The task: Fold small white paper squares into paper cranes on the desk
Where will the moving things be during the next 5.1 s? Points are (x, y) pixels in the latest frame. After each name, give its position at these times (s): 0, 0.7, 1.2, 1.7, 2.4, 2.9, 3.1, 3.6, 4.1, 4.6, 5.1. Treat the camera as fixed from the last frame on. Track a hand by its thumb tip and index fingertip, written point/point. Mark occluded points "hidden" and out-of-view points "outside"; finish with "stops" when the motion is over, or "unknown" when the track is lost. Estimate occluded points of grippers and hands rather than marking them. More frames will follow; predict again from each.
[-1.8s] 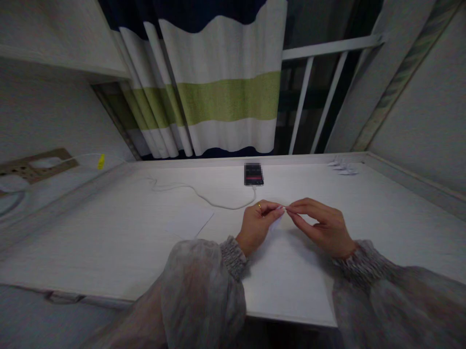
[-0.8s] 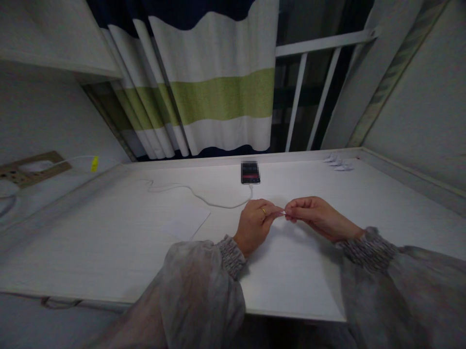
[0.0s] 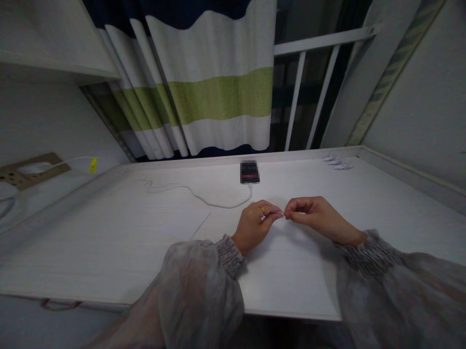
right hand: (285, 215)/(287, 219) (282, 212)/(279, 211) (282, 207)/(281, 210) (283, 206)/(285, 212) (281, 206)/(282, 212) (280, 208)/(283, 213) (285, 204)/(287, 210) (282, 207)/(284, 208) (285, 204)/(283, 209) (280, 209)/(280, 202) (287, 207)/(287, 211)

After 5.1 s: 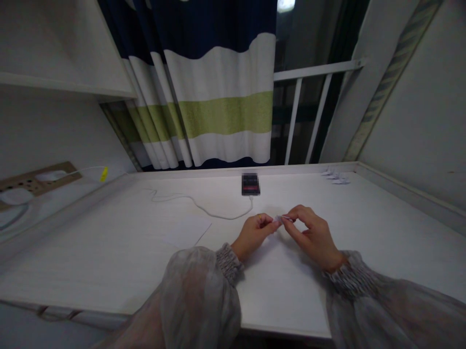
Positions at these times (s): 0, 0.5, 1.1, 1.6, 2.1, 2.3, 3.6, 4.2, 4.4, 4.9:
white paper crane: (278, 221) (278, 232) (277, 236) (278, 230) (279, 229) (280, 230) (283, 225) (285, 223) stops
left hand: (281, 222)/(275, 228) (283, 233)/(279, 238) (279, 235)/(273, 241) (279, 229)/(274, 239) (276, 227)/(272, 235) (276, 227)/(272, 236) (267, 219)/(265, 236) (268, 221)/(266, 231) stops
right hand: (284, 220)/(284, 224) (293, 209)/(282, 215) (279, 228)/(283, 241) (280, 223)/(283, 237) (284, 223)/(289, 237) (284, 222)/(290, 236) (287, 220)/(291, 233) (288, 219)/(291, 230) stops

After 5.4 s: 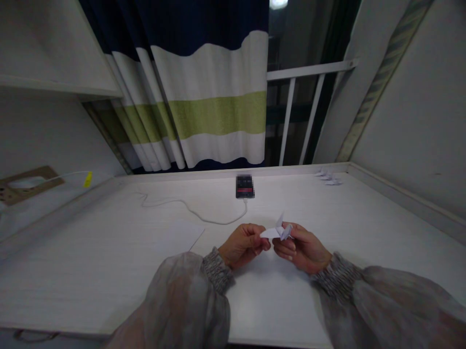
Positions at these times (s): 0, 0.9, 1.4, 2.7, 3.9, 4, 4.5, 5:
white paper crane: (280, 232) (271, 234) (272, 238) (269, 241) (274, 245) (274, 243) (271, 242) (271, 240)
left hand: (260, 237)/(264, 245) (270, 233)/(266, 229) (271, 238)/(267, 232) (269, 239)/(273, 242) (268, 247)/(273, 242) (269, 246)/(274, 239) (266, 244)/(271, 238) (266, 242)/(270, 236)
right hand: (284, 228)/(287, 239) (281, 217)/(272, 230) (277, 225)/(277, 239) (278, 231)/(284, 245) (285, 238)/(293, 248) (285, 241)/(292, 245) (284, 232)/(293, 243) (288, 219)/(289, 244)

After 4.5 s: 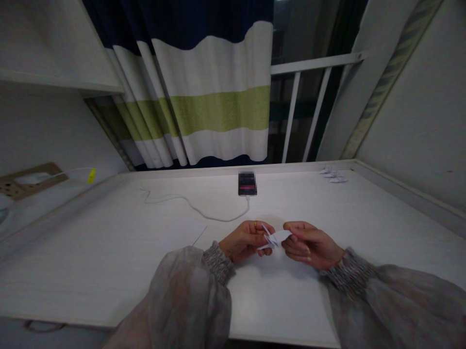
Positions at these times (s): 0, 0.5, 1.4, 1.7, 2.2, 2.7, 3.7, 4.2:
white paper crane: (275, 239) (275, 238) (277, 235) (276, 235) (276, 235) (278, 232) (274, 221) (277, 221)
left hand: (270, 242)/(275, 236) (269, 240)/(273, 234) (270, 230)/(272, 220) (275, 235)/(269, 240) (273, 233)/(267, 239) (267, 226)/(260, 237) (262, 223)/(255, 231) (263, 222)/(257, 230)
right hand: (288, 230)/(298, 241) (292, 217)/(294, 242) (281, 235)/(287, 248) (279, 231)/(287, 247) (278, 231)/(290, 248) (282, 230)/(290, 244) (293, 209)/(290, 228) (289, 213)/(298, 227)

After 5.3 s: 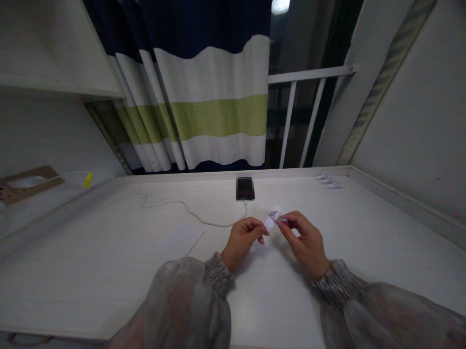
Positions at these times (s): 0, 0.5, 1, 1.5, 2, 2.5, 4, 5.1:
white paper crane: (273, 218) (274, 223) (269, 222) (258, 228) (258, 225) (254, 221) (276, 242) (304, 211)
left hand: (268, 226)/(265, 231) (277, 243)/(270, 246) (267, 230)/(261, 220) (267, 229)/(260, 223) (264, 226)/(261, 221) (260, 222)/(255, 215) (262, 229)/(262, 214) (274, 236)/(274, 228)
right hand: (279, 223)/(278, 223) (281, 223)/(280, 225) (276, 223)/(275, 226) (265, 194)/(263, 181) (254, 191)/(249, 185) (270, 192)/(270, 189) (285, 238)/(283, 241) (312, 209)/(311, 215)

